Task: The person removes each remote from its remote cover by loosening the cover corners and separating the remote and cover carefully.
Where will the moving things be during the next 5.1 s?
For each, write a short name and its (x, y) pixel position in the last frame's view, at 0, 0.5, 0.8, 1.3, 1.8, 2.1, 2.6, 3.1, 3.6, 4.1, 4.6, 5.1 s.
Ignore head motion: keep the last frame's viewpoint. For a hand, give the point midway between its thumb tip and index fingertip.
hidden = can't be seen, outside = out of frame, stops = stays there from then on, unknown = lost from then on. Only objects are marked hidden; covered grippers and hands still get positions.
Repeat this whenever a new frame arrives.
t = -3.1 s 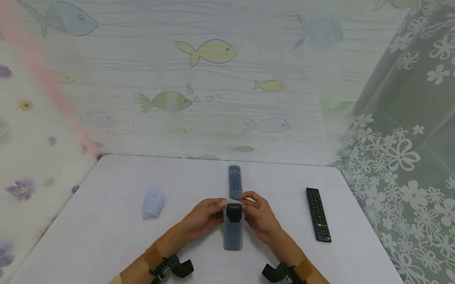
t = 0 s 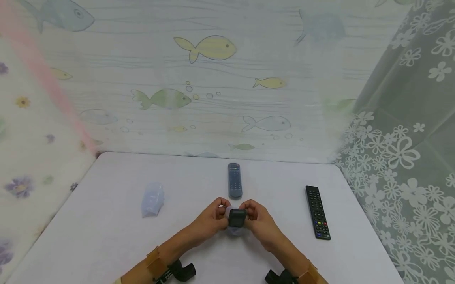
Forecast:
black remote with white buttons: (237, 220) (235, 219) (234, 215) (232, 212) (233, 209) (234, 210) (237, 212) (239, 213) (239, 214) (233, 215) (240, 213) (242, 210)
translucent silicone remote cover: (235, 229) (233, 228) (230, 224) (228, 221) (228, 220) (229, 221) (226, 218) (227, 218) (226, 219) (223, 218) (228, 222) (230, 219)
right hand: (237, 215) (236, 217) (237, 216) (236, 215) (234, 211) (236, 212) (229, 206) (232, 209) (233, 210) (227, 212) (235, 207) (239, 205)

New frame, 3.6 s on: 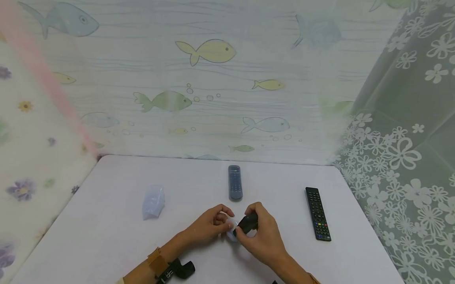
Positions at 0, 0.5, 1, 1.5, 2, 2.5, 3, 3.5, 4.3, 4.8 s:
black remote with white buttons: (245, 225) (239, 226) (246, 224) (249, 222) (252, 217) (253, 216) (254, 215) (256, 214) (254, 218) (259, 224)
translucent silicone remote cover: (232, 231) (229, 230) (233, 233) (235, 230) (236, 224) (234, 222) (233, 222) (233, 222) (232, 227) (234, 230)
right hand: (239, 221) (233, 224) (241, 218) (245, 216) (251, 214) (253, 213) (254, 212) (257, 211) (253, 211) (266, 212)

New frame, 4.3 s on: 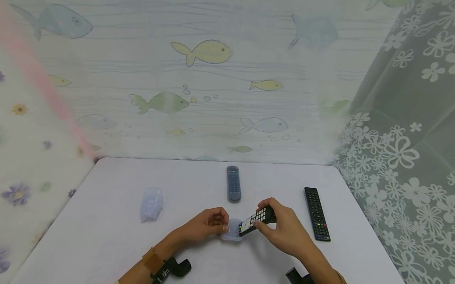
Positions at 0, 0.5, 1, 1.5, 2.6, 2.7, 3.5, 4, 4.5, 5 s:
black remote with white buttons: (254, 222) (260, 229) (269, 229) (273, 230) (305, 210) (303, 209) (300, 213) (302, 214) stops
translucent silicone remote cover: (232, 230) (234, 234) (238, 235) (238, 235) (223, 239) (216, 237) (189, 225) (188, 223) stops
left hand: (226, 227) (228, 230) (230, 233) (230, 234) (214, 230) (207, 227) (183, 211) (180, 211) (180, 208) (185, 208)
right hand: (253, 214) (265, 215) (276, 216) (280, 215) (307, 208) (306, 209) (299, 216) (300, 218) stops

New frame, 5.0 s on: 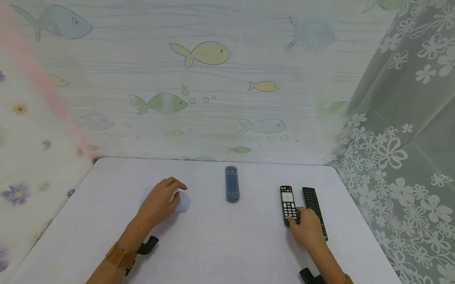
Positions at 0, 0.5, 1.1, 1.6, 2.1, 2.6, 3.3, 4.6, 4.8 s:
rounded black remote: (232, 184) (232, 184) (232, 184) (232, 184) (232, 184) (231, 185) (232, 188) (228, 209) (228, 209)
translucent silicone remote cover: (232, 184) (232, 184) (232, 184) (232, 184) (232, 184) (231, 185) (232, 188) (228, 214) (228, 214)
left hand: (180, 191) (192, 195) (214, 193) (226, 191) (229, 193) (228, 193) (227, 194) (223, 203) (223, 204)
right hand: (291, 213) (285, 204) (260, 195) (243, 192) (237, 194) (235, 195) (235, 195) (228, 204) (228, 204)

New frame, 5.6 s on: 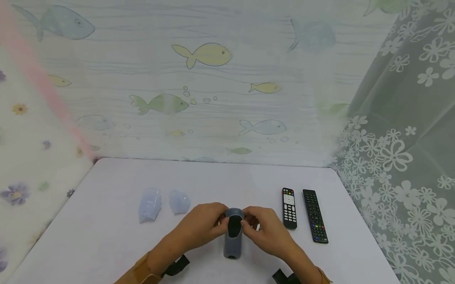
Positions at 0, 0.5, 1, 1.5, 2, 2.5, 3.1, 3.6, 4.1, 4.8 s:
rounded black remote: (233, 232) (233, 233) (232, 237) (232, 237) (231, 237) (232, 241) (232, 236) (234, 227) (234, 228) (239, 230)
left hand: (227, 219) (232, 214) (232, 210) (230, 210) (229, 210) (226, 214) (228, 209) (225, 208) (227, 215) (234, 219)
right hand: (237, 220) (238, 219) (236, 217) (231, 210) (233, 210) (233, 212) (231, 212) (231, 214) (236, 214) (242, 219)

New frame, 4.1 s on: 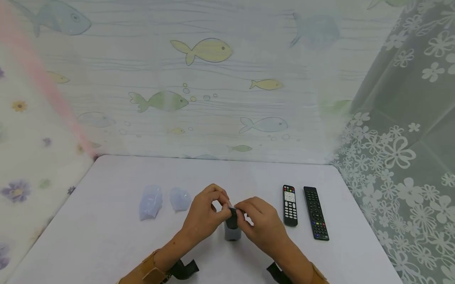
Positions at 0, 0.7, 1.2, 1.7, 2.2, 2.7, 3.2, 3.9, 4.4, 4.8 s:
left hand: (226, 210) (233, 214) (232, 210) (233, 209) (231, 216) (232, 214) (228, 220) (227, 226) stops
right hand: (234, 209) (240, 214) (234, 213) (237, 214) (236, 212) (238, 215) (236, 218) (238, 226) stops

